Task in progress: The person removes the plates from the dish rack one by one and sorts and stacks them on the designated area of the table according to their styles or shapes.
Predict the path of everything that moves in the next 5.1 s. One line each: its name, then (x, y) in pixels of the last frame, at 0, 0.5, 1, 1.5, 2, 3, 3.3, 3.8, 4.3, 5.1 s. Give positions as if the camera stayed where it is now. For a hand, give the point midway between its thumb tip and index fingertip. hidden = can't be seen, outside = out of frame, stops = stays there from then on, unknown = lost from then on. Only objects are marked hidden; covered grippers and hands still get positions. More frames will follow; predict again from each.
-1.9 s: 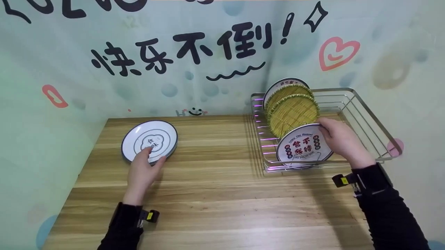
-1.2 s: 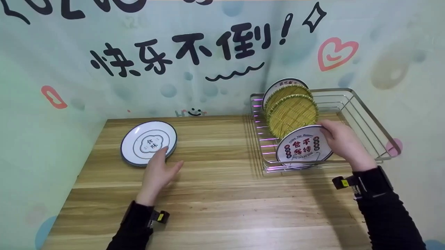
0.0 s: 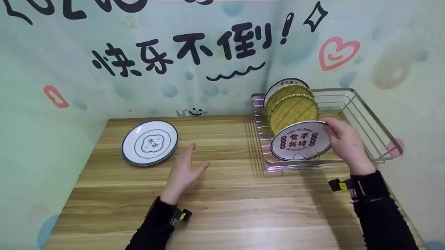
white plate with red characters: (301, 141) (296, 131) (290, 128) (281, 127) (267, 129) (253, 133) (250, 133) (245, 132) (228, 127) (208, 127)
left hand: (200, 148) (212, 148) (219, 147) (226, 143) (233, 136) (221, 134) (218, 133) (212, 132) (197, 130) (181, 131)
right hand: (321, 120) (321, 113) (316, 111) (308, 109) (293, 110) (280, 113) (277, 114) (273, 117) (278, 122) (282, 128)

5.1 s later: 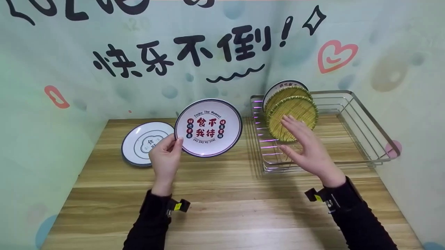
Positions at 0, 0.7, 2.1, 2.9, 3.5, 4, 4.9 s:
white plate with red characters: (208, 128) (196, 132) (173, 140) (154, 142) (145, 142) (144, 142) (145, 146)
left hand: (181, 132) (170, 137) (149, 148) (133, 151) (126, 152) stops
right hand: (281, 129) (283, 134) (293, 136) (299, 128) (306, 117) (309, 113) (308, 109)

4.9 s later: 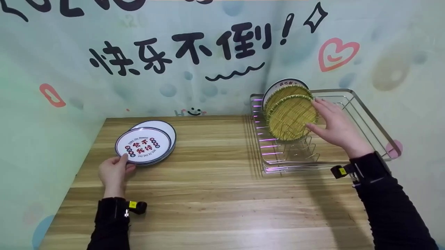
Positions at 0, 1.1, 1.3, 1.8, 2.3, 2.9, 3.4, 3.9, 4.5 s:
left hand: (124, 150) (124, 149) (123, 147) (124, 141) (135, 140) (150, 143) (161, 143) (170, 143) (181, 143)
right hand: (308, 109) (303, 105) (302, 104) (299, 101) (296, 98) (292, 96) (292, 97) (296, 97) (299, 100)

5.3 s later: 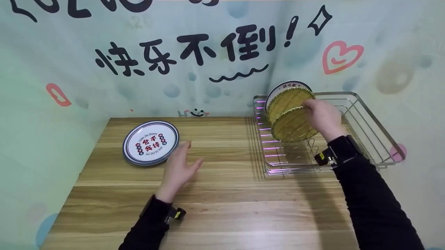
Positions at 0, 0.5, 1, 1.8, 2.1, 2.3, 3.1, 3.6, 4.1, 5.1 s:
woven bamboo plate: (296, 124) (294, 123) (295, 116) (295, 108) (293, 108) (291, 108) (280, 111) (269, 116) (260, 124) (250, 129)
left hand: (195, 145) (202, 145) (210, 144) (220, 142) (222, 142) (223, 141) (226, 138) (230, 132) (229, 128) (220, 132)
right hand: (303, 104) (303, 102) (310, 95) (317, 87) (318, 86) (317, 86) (304, 89) (294, 96) (285, 103) (275, 109)

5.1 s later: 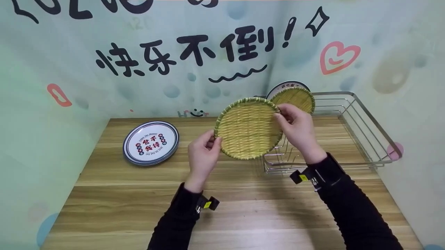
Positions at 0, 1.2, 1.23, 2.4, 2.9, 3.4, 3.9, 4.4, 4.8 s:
woven bamboo plate: (249, 128) (233, 128) (233, 128) (220, 129) (216, 130) (216, 134) (214, 136) (215, 139) (214, 140)
left hand: (220, 131) (205, 131) (205, 132) (196, 132) (193, 133) (194, 136) stops
right hand: (274, 108) (274, 115) (274, 115) (278, 126) (282, 128) (284, 128) (289, 127) stops

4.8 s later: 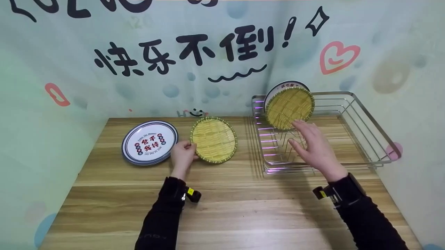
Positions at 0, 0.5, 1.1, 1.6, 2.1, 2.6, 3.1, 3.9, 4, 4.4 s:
left hand: (194, 139) (193, 140) (192, 143) (189, 142) (190, 141) (194, 144) (196, 145) (199, 154) (200, 154) (204, 156)
right hand: (290, 126) (292, 124) (292, 121) (291, 119) (292, 114) (292, 109) (293, 104) (293, 100) (294, 100) (292, 96)

